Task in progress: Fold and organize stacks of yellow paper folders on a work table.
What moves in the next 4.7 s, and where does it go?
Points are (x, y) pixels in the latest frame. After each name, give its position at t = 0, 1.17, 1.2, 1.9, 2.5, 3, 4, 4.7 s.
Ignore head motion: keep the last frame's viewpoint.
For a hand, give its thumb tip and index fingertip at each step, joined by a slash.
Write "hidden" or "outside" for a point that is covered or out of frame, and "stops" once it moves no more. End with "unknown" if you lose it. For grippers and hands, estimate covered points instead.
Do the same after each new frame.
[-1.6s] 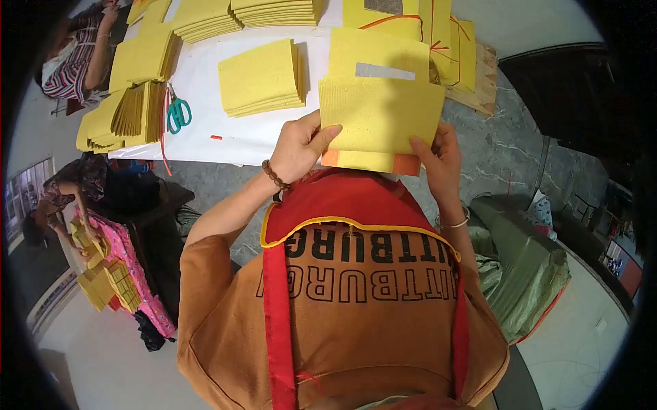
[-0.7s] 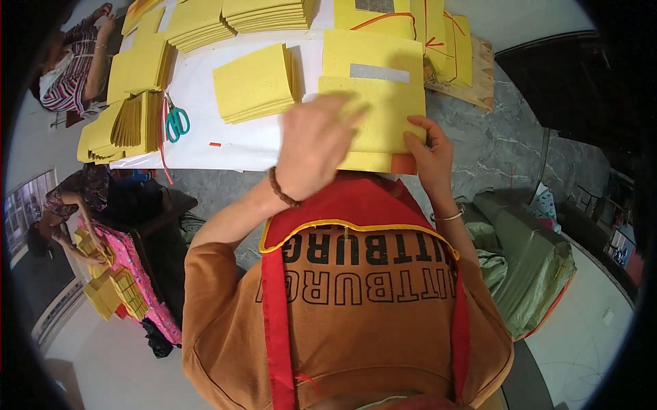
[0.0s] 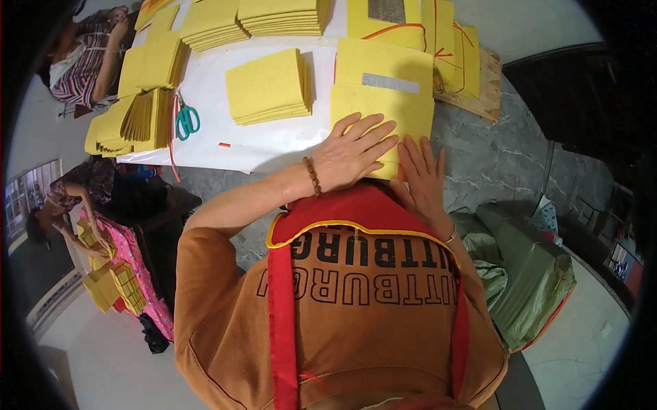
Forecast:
yellow paper batch with silver foil: (380, 125) (272, 89) (272, 89) (261, 82) stops
yellow paper batch with silver foil: hidden (382, 109) (382, 109) (382, 109) (383, 110) (383, 106) (379, 138) (378, 117)
left hand: (378, 167)/(397, 135) (281, 114)/(284, 86) (282, 115)/(284, 86) (350, 169)/(360, 136) (357, 160)/(356, 154) (353, 143)/(353, 144) (335, 166)/(341, 152) (336, 118)/(324, 132)
right hand: (391, 180)/(400, 147) (453, 138)/(444, 127) (450, 137)/(444, 126) (419, 143)/(418, 135) (419, 142)/(418, 139) (430, 132)/(419, 133) (407, 180)/(403, 169) (409, 134)/(416, 114)

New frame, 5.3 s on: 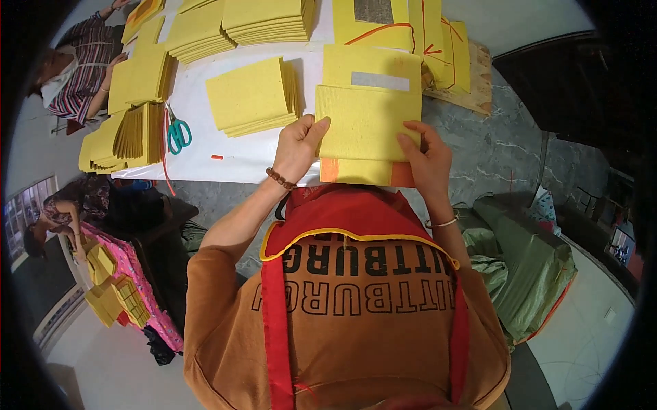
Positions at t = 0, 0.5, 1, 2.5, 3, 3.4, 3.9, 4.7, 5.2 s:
yellow paper batch with silver foil: (369, 123) (369, 121) (369, 121) (359, 120) (248, 97) (253, 100) (243, 99) stops
left hand: (325, 120)/(315, 142) (323, 122)/(317, 140) (378, 176)/(396, 137) (373, 140)/(390, 116) (257, 110)/(267, 89) (268, 123)/(271, 94) (270, 124)/(274, 85) (349, 184)/(357, 152) (345, 158)/(342, 153)
right hand: (401, 136)/(407, 125) (401, 131)/(406, 128) (401, 132)/(407, 127) (441, 150)/(442, 125) (435, 145)/(432, 130) (432, 141)/(430, 129) (417, 136)/(416, 124) (407, 146)/(400, 137) (428, 135)/(402, 139)

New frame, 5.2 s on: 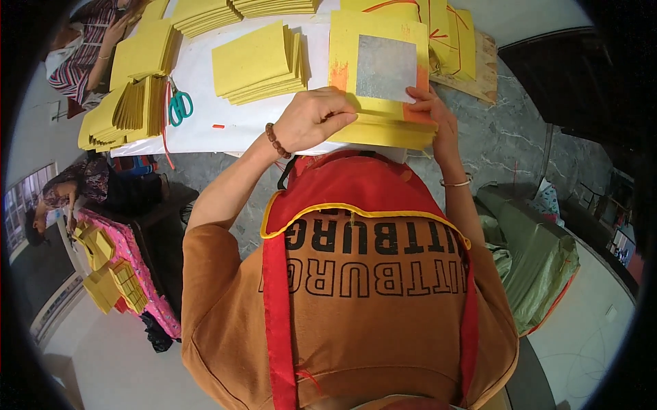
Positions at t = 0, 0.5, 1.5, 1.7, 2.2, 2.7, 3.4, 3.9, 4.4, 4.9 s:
left hand: (352, 119)/(348, 115) (350, 106)/(349, 109) (346, 132)/(363, 125) (342, 153)/(365, 126) (342, 150)/(365, 123) (344, 127)/(359, 120) (344, 138)/(378, 144) (337, 144)/(370, 125) (334, 144)/(367, 125) (340, 110)/(340, 101)
right hand: (436, 101)/(410, 106) (437, 99)/(412, 92) (407, 124)/(408, 100) (407, 124)/(408, 100) (407, 123)/(408, 99) (413, 148)/(410, 97) (418, 122)/(410, 100) (415, 126)/(408, 105) (417, 126)/(410, 105) (409, 130)/(407, 103)

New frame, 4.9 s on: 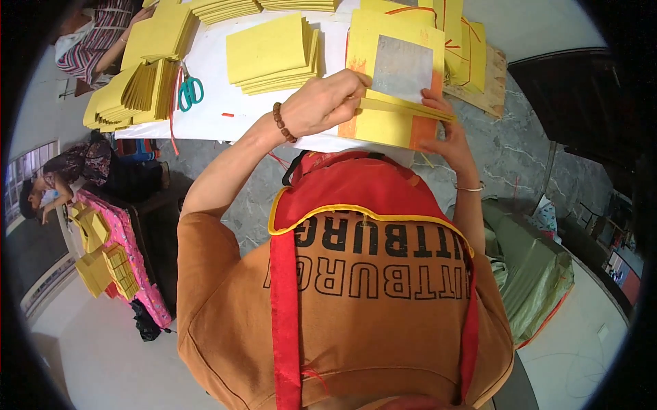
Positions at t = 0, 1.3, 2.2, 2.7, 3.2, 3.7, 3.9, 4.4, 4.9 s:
yellow paper batch with silver foil: (398, 70) (396, 84) (396, 78) (393, 81) (397, 79) (340, 39) (262, 50) (272, 56) (262, 48)
left hand: (355, 107)/(355, 98) (354, 86)/(352, 81) (362, 77)/(357, 43) (408, 130)/(419, 87) (397, 122)/(414, 89) (328, 57)/(351, 28) (267, 66)/(278, 43) (279, 85)/(284, 55) (286, 86)/(294, 44)
right hand: (420, 133)/(420, 107) (426, 106)/(436, 84) (424, 102)/(429, 88) (424, 104)/(437, 87) (396, 137)/(415, 103) (480, 109)/(484, 90) (471, 109)/(473, 91) (454, 104)/(454, 89) (439, 106)/(439, 94)

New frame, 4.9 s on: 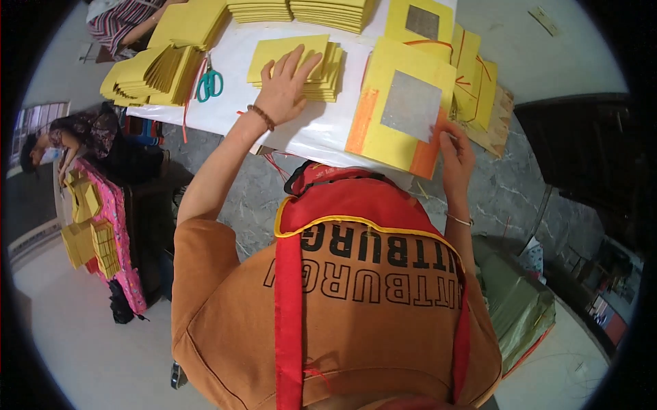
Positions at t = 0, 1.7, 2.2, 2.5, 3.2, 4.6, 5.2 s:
yellow paper batch with silver foil: (406, 107) (408, 105) (406, 117) (401, 123) (400, 114) (404, 114) (293, 56)
left hand: (303, 97)/(318, 58) (376, 121)/(381, 120) (354, 122)/(381, 114) (357, 136)/(367, 128) (362, 113)/(354, 77) (405, 139)/(423, 119) (294, 80)/(304, 59)
right hand: (441, 136)/(443, 125) (428, 148)/(431, 134) (429, 154)/(435, 140) (421, 166)/(423, 156) (426, 139)/(435, 122) (468, 130)/(457, 110) (354, 115)/(359, 81)

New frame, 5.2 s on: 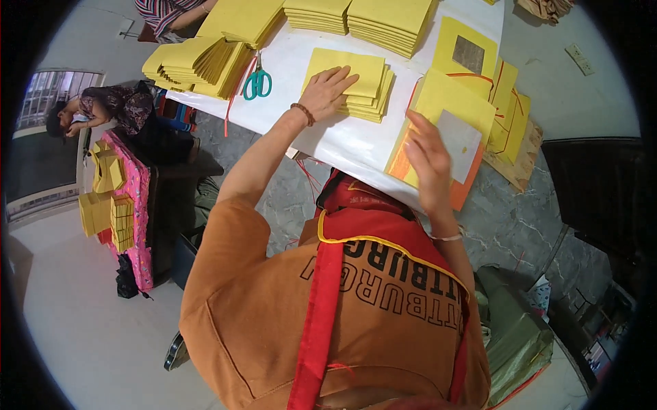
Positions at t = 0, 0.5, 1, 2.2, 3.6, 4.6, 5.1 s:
stack of folded yellow papers: (347, 87) (350, 89) (359, 90) (346, 110) (325, 91) (354, 74) (354, 76)
left hand: (342, 98)/(354, 79) (333, 84)/(319, 63) (345, 82)/(353, 81) (317, 127)/(329, 78) (316, 105)/(326, 88) (325, 54)/(335, 58) (328, 65)/(331, 60)
right hand: (403, 147)/(410, 115) (374, 109)/(393, 103) (388, 113)/(403, 102) (346, 133)/(376, 110) (388, 93)/(375, 78) (373, 71)/(369, 75) (381, 80)/(392, 84)

